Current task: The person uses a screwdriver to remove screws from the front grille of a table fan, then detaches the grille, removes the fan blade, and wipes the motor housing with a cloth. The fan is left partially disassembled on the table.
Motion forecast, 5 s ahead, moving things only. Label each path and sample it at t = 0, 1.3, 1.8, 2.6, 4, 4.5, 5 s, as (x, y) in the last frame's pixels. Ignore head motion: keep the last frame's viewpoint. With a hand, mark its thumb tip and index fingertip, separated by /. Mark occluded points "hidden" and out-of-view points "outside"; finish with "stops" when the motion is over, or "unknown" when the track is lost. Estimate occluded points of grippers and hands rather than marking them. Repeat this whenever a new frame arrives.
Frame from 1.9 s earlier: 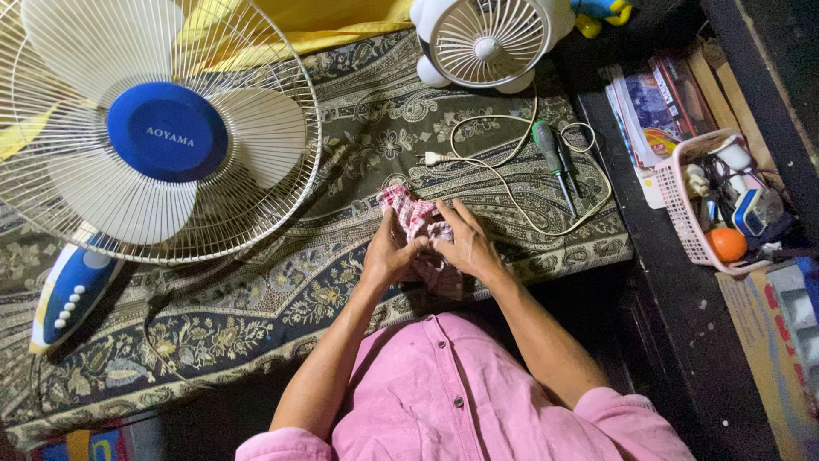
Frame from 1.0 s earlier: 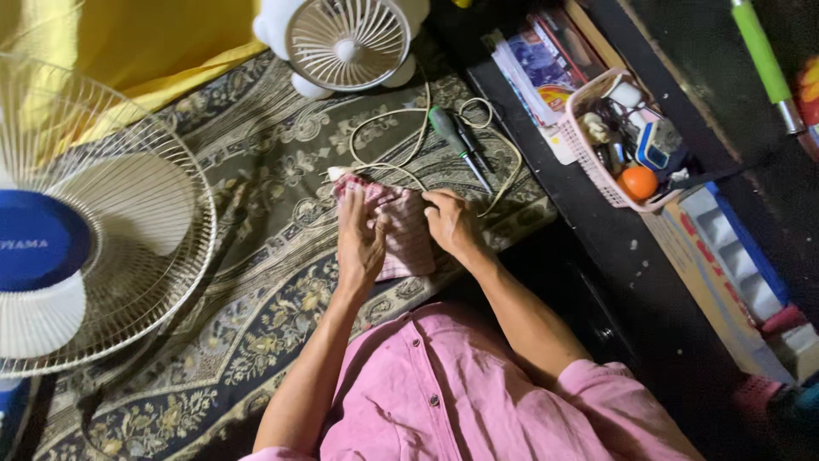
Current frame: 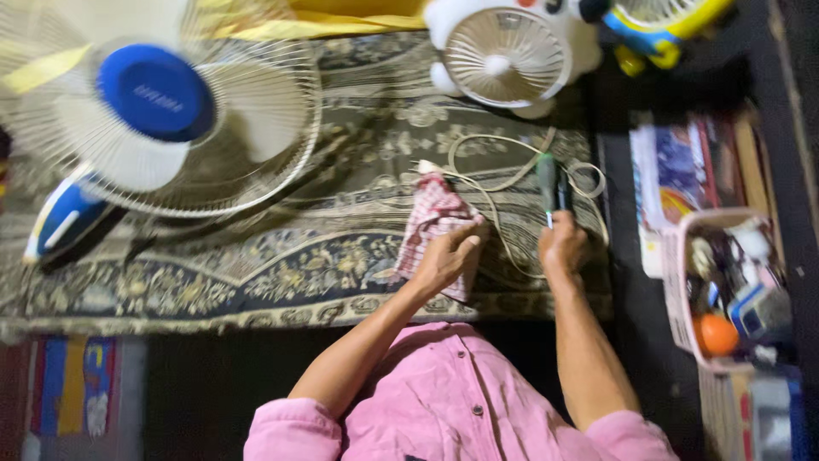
pink checked cloth: (435, 224) (386, 235) stops
green and grey screwdriver: (548, 192) (259, 238) (266, 221) (256, 232) (275, 226) (270, 221) (260, 212)
blue and white table fan: (143, 118) (143, 118) (143, 118) (142, 118) (84, 119) (47, 120) (37, 121)
left hand: (475, 239)/(475, 225) (181, 230)/(200, 217) (174, 243)/(206, 255) (156, 208)/(159, 205) (115, 184)/(115, 170) (74, 168)/(65, 141) (80, 174)/(66, 147)
right hand: (553, 224)/(554, 216) (176, 262)/(166, 234) (176, 233)/(166, 218) (180, 261)/(181, 223) (211, 253)/(216, 234) (197, 250)/(202, 225) (175, 247)/(179, 216)

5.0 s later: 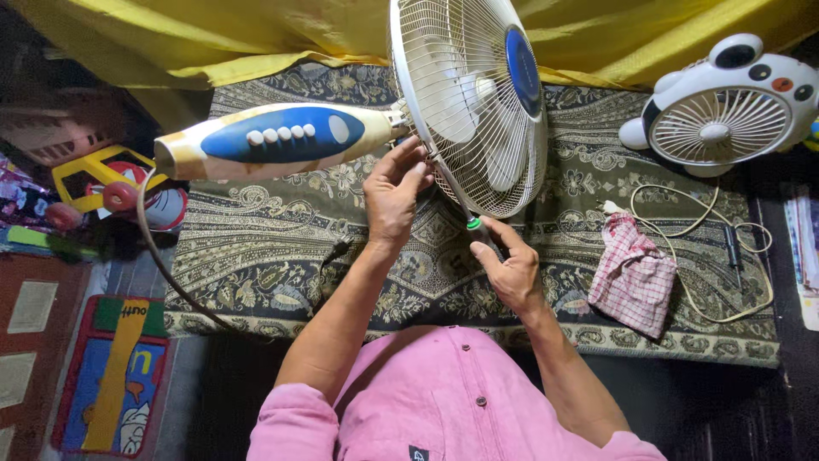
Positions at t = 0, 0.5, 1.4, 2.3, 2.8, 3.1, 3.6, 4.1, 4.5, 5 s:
green and grey screwdriver: (475, 225) (468, 227) (461, 234) (466, 227) (464, 225) (459, 229) stops
left hand: (420, 164)/(415, 138) (424, 168)/(415, 139) (424, 170)/(416, 142) (442, 178)/(419, 139) (428, 171)/(419, 143) (427, 170)/(417, 142) (434, 174)/(417, 141) stops
right hand: (476, 247)/(483, 219) (471, 248)/(470, 222) (471, 251)/(462, 228) (489, 243)/(466, 231) (470, 251)/(469, 225) (478, 250)/(458, 239) (465, 254)/(472, 230) (473, 249)/(457, 236) (471, 250)/(454, 235) (465, 255)/(464, 230)

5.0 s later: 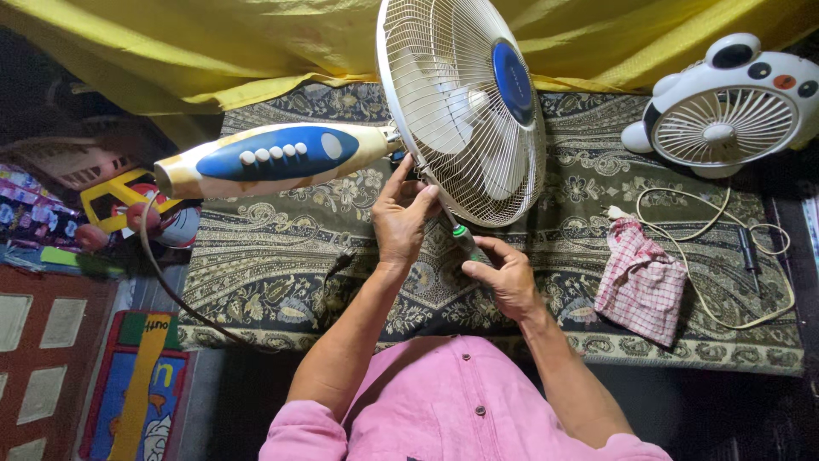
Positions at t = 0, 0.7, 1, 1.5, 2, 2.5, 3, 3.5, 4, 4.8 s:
right hand: (469, 265)/(467, 240) (487, 261)/(472, 243) (476, 268)/(472, 242) (483, 265)/(467, 249) (483, 273)/(464, 250) (480, 274)/(460, 253) (474, 276)/(457, 255) (476, 281)/(470, 248) (481, 281)/(467, 254) (483, 284)/(468, 255)

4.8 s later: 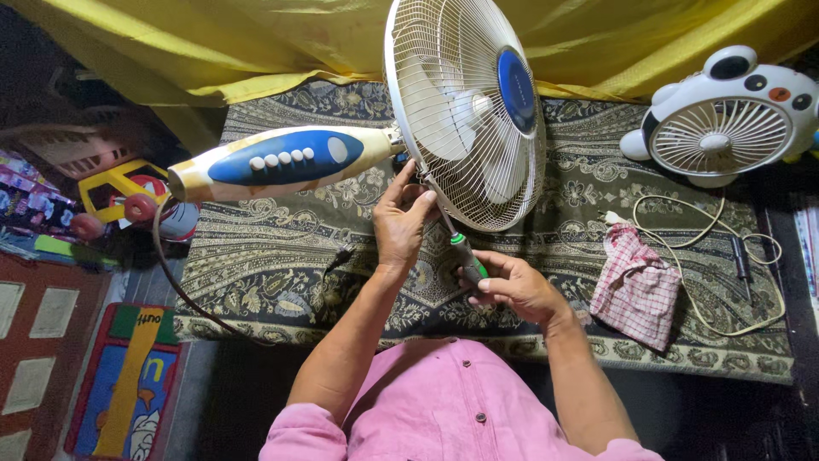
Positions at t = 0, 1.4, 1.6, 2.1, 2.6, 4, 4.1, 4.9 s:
right hand: (482, 285)/(468, 256) (469, 292)/(465, 263) (467, 292)/(460, 263) (482, 279)/(466, 259) (479, 285)/(470, 260) (486, 294)/(470, 265) (488, 295)/(470, 266) (477, 302)/(464, 270)

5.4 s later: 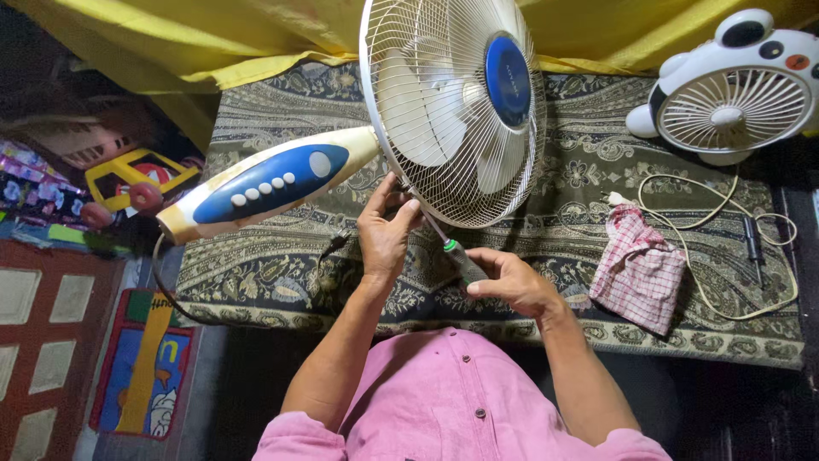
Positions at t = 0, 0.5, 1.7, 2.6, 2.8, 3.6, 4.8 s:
green and grey screwdriver: (452, 247) (453, 243) (477, 213) (481, 208) (479, 210) (492, 217) (454, 236)
blue and white table fan: (420, 123) (418, 125) (399, 161) (399, 162) (399, 159) (401, 154) (412, 118)
left hand: (413, 202)/(396, 170) (410, 190)/(396, 170) (373, 252)/(365, 247) (365, 253)/(360, 247) (364, 251)/(362, 247) (370, 224)/(368, 224) (411, 191)/(395, 162)
right hand: (469, 290)/(455, 261) (464, 278)/(463, 255) (455, 228)/(465, 207) (457, 225)/(468, 203) (456, 226)/(469, 201) (469, 232)/(479, 205) (460, 270)/(458, 235)

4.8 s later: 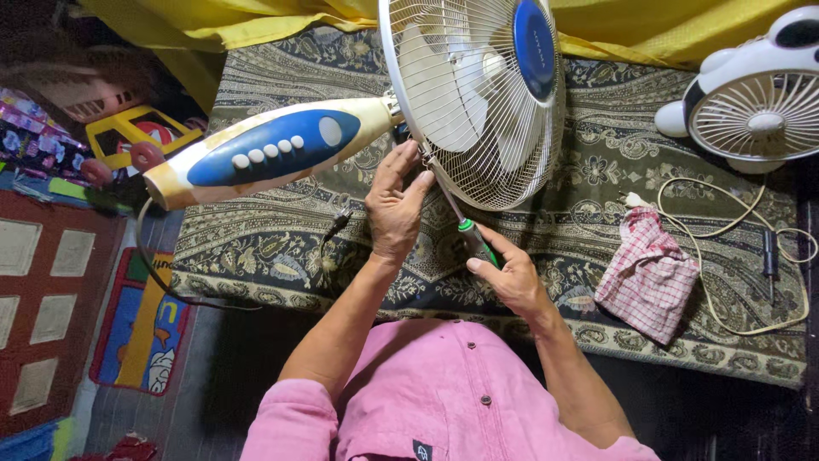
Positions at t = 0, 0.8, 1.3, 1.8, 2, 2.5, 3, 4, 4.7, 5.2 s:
left hand: (428, 176)/(414, 143) (431, 177)/(415, 146) (431, 177)/(416, 145) (432, 180)/(413, 144) (437, 180)/(414, 141) (443, 186)/(410, 140) (443, 185)/(412, 140) (440, 188)/(410, 142) stops
right hand: (469, 263)/(471, 226) (465, 268)/(458, 232) (473, 265)/(460, 235) (473, 258)/(464, 227) (469, 255)/(472, 220) (494, 256)/(476, 238) (487, 267)/(473, 241) (481, 277)/(470, 246) (475, 283)/(468, 251) (475, 284)/(469, 253)

